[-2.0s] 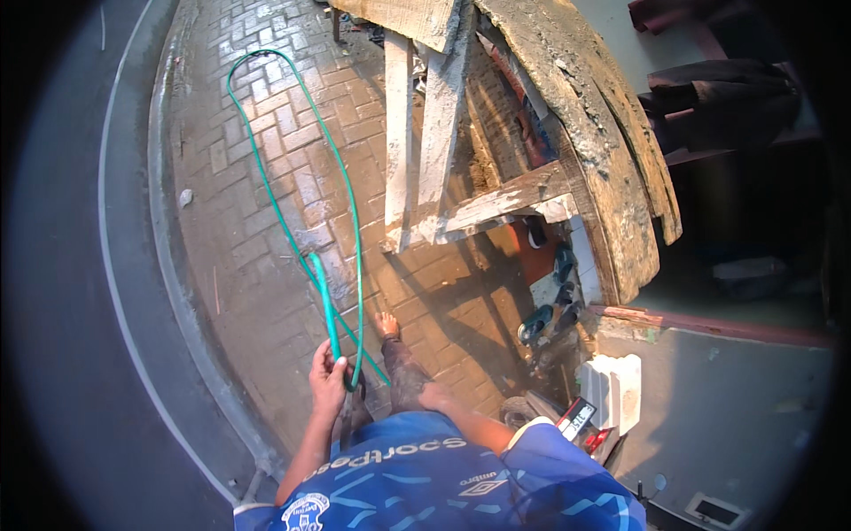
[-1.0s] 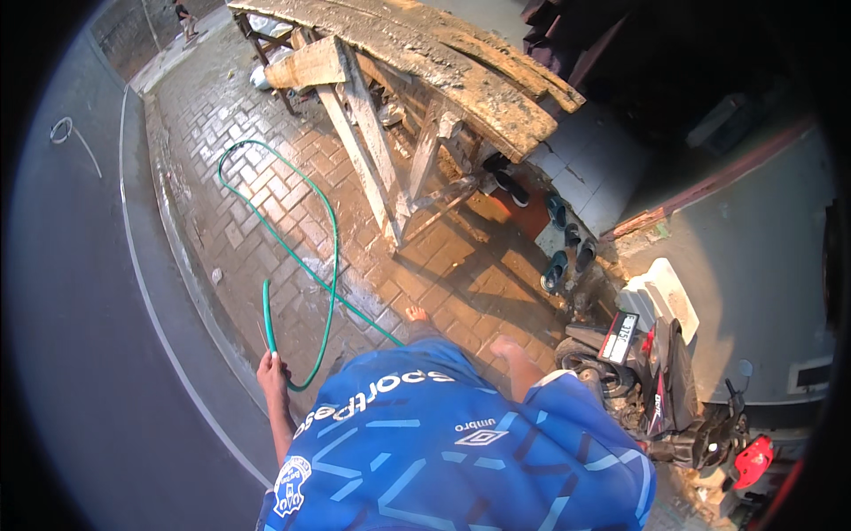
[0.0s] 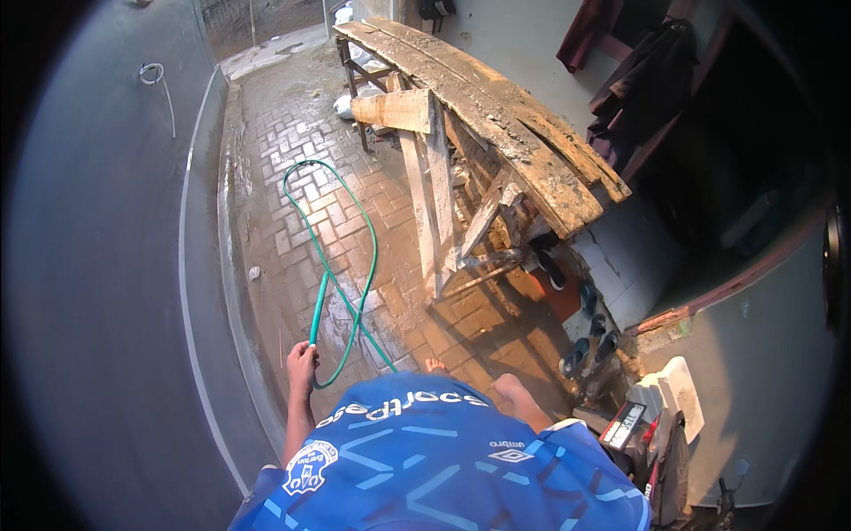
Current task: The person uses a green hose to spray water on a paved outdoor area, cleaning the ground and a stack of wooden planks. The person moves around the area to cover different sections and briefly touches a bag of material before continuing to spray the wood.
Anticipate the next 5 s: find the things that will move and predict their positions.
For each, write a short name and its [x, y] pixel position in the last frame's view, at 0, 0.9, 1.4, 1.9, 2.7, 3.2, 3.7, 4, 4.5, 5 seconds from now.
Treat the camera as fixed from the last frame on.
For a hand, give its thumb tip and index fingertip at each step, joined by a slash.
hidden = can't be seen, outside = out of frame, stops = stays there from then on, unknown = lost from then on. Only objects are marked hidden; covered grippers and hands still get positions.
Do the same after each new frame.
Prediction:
green garden hose: [359, 316] [343, 324] [375, 326] [416, 331] [451, 324] [463, 351] [483, 356] [487, 356] [520, 370] [540, 376]
left hand: [313, 345]/[314, 344] [316, 360]/[321, 365] [320, 372]/[323, 382] [359, 371]/[359, 387] [414, 357]/[410, 374] [411, 377]/[412, 388] [438, 379]/[441, 383] [461, 389]/[462, 393] [509, 373]/[502, 380] [533, 381]/[528, 383]
right hand: [493, 384]/[498, 385] [499, 380]/[505, 380] [511, 412]/[513, 414] [554, 449]/[556, 453] [570, 366]/[566, 367] [583, 344]/[582, 347] [585, 216]/[585, 220] [565, 168]/[565, 167] [543, 147]/[542, 146] [529, 135]/[528, 137]

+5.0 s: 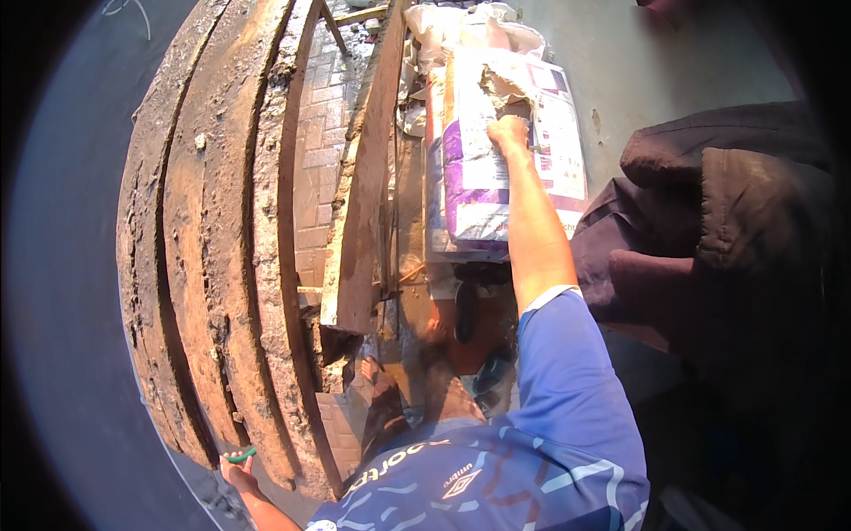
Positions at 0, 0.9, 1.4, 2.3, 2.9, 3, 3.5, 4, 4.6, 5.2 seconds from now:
green garden hose: [243, 455] [236, 457] [241, 463] [245, 467] [239, 463] [237, 459] [240, 458] [234, 476] [240, 455] [236, 414]
left hand: [219, 456]/[225, 452] [219, 452]/[226, 449] [224, 460]/[232, 457] [229, 466]/[234, 462] [224, 462]/[231, 457] [222, 460]/[228, 456] [221, 458]/[228, 454] [222, 475]/[225, 470] [224, 463]/[221, 457] [176, 429]/[179, 424]
right hand: [495, 127]/[499, 129] [489, 129]/[496, 133] [494, 139]/[498, 133] [403, 268]/[408, 244] [454, 233]/[473, 209] [488, 210]/[513, 195] [435, 137]/[449, 115] [410, 167]/[421, 170] [512, 419]/[520, 424] [491, 380]/[494, 385]

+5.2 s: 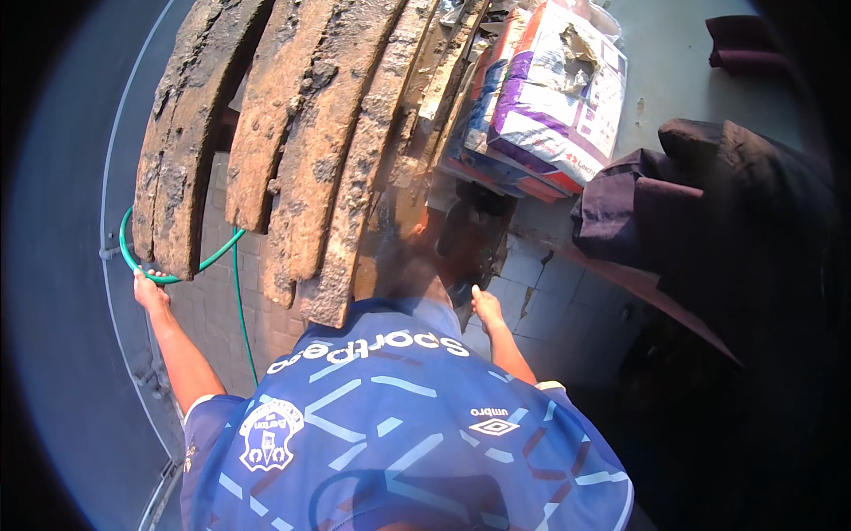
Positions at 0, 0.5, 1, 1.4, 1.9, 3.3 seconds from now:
green garden hose: [206, 263] [186, 255] [159, 242] [148, 209] [119, 141] [148, 41]
left hand: [137, 270]/[142, 265] [113, 281]/[118, 271] [97, 235]/[104, 225] [98, 184]/[107, 174] [69, 104]/[78, 99] unknown
right hand: [473, 289]/[472, 297] [389, 336]/[385, 340] [386, 309]/[395, 307] [349, 295]/[360, 297] [299, 230]/[306, 236] [236, 98]/[257, 100]

